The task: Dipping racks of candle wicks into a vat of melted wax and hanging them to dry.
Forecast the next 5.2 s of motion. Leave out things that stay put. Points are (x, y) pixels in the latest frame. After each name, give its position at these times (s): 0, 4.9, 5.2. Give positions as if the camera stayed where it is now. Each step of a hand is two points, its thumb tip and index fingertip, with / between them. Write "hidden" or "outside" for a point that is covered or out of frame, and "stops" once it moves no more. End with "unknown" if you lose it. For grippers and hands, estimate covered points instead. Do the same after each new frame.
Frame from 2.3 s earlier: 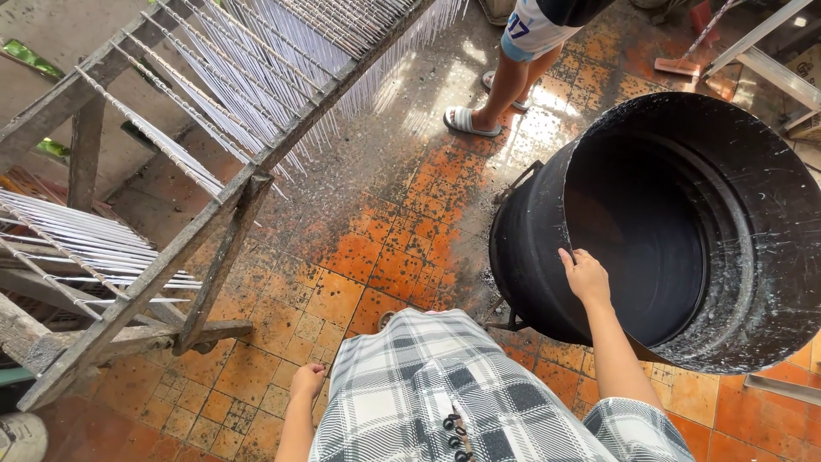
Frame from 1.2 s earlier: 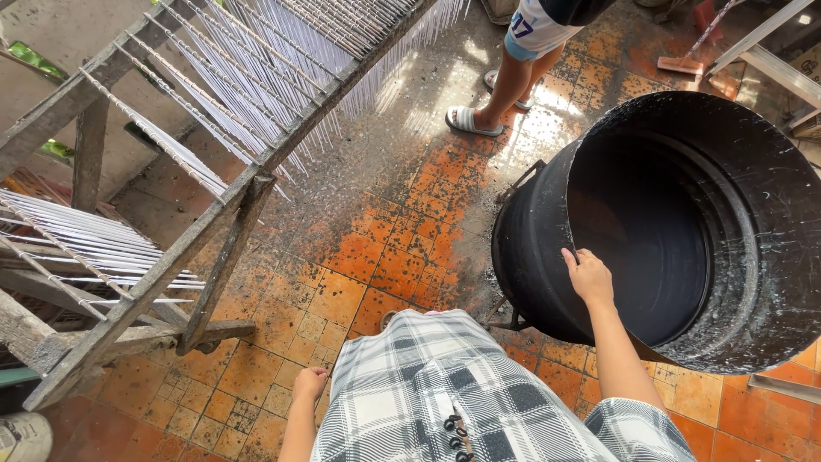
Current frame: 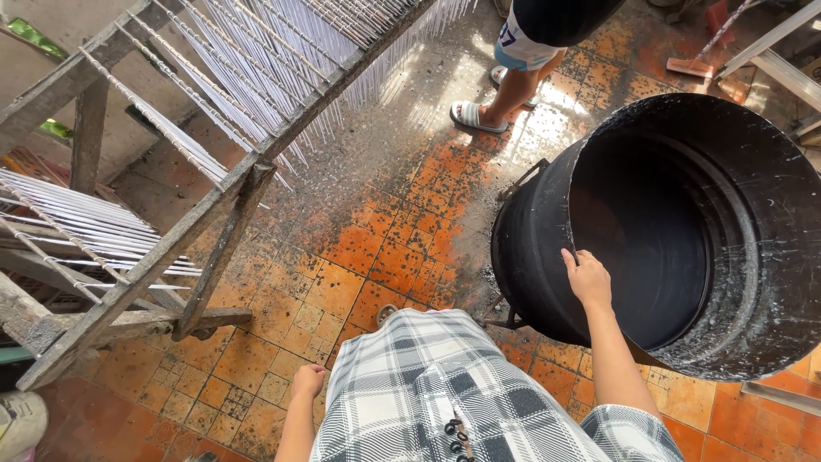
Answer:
left hand: (320, 372)/(326, 373) outside outside
right hand: (566, 251)/(572, 258) outside outside

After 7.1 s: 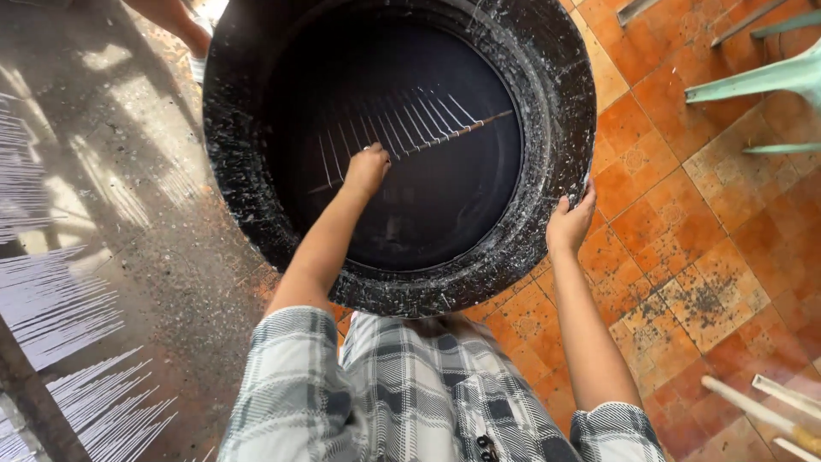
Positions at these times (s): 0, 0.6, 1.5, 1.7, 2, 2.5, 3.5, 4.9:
wooden rod with hanging white candle wicks: (410, 145) (416, 153) (409, 132) (401, 124) (426, 144) (484, 295) (393, 127) (412, 208)
left hand: (387, 168)/(384, 162) (396, 171)/(396, 164) (386, 155)/(382, 150) (378, 132)/(373, 134) (390, 134)/(384, 149) (457, 258)/(453, 273) (389, 273)/(378, 277) (352, 288)/(360, 289)
right hand: (568, 198)/(592, 182) (564, 190)/(587, 176) (568, 194)/(588, 180) (568, 197)/(587, 184) (563, 189)/(610, 166) (536, 295)/(531, 277) (425, 98)/(417, 92) (431, 212)/(428, 206)

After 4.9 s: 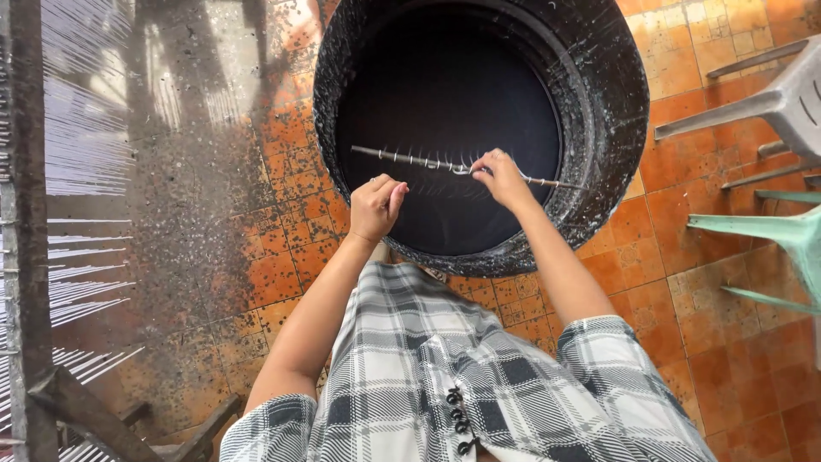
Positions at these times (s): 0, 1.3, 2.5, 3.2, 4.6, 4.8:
wooden rod with hanging white candle wicks: (459, 166) (579, 109) (551, 135) (483, 77) (467, 139) (460, 141)
left hand: (402, 184)/(403, 194) (422, 194)/(413, 201) (536, 119)/(529, 107) (465, 86)/(465, 73) (442, 143)/(442, 136) (442, 147)/(442, 138)
right hand: (474, 176)/(474, 170) (634, 92)/(643, 75) (639, 140)/(712, 104) (607, 195)/(637, 189) (605, 187)/(632, 177) (604, 188)/(631, 177)

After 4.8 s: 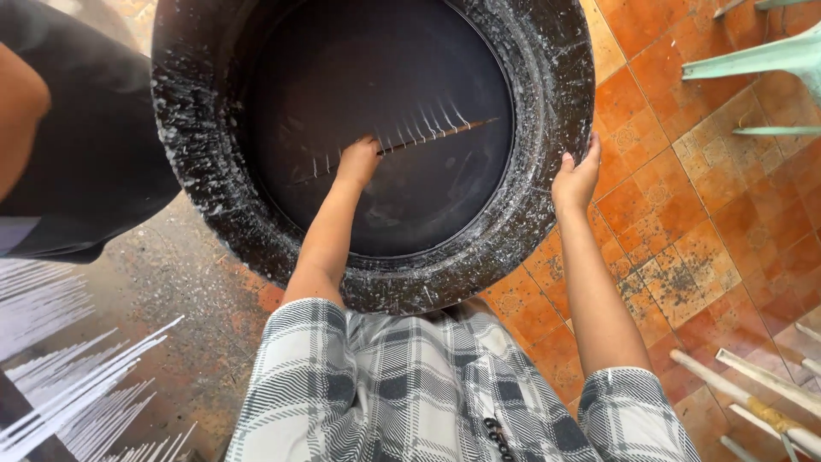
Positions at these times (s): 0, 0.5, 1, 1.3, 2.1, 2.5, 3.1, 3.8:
wooden rod with hanging white candle wicks: (395, 144) (402, 152) (455, 265) (475, 309) (468, 344) (475, 331) (472, 312) (398, 99)
left hand: (379, 159)/(375, 149) (384, 157)/(376, 153) (426, 246)/(415, 236) (441, 297)/(427, 292) (453, 340)/(437, 334) (418, 337)/(409, 327) (478, 303)/(455, 292) (379, 84)/(368, 77)
right hand: (568, 155)/(596, 134) (568, 155)/(607, 138) (590, 246)/(590, 218) (622, 279)/(623, 259) (588, 304)/(592, 302) (592, 292)/(593, 289) (582, 285)/(582, 281) (561, 189)/(612, 174)

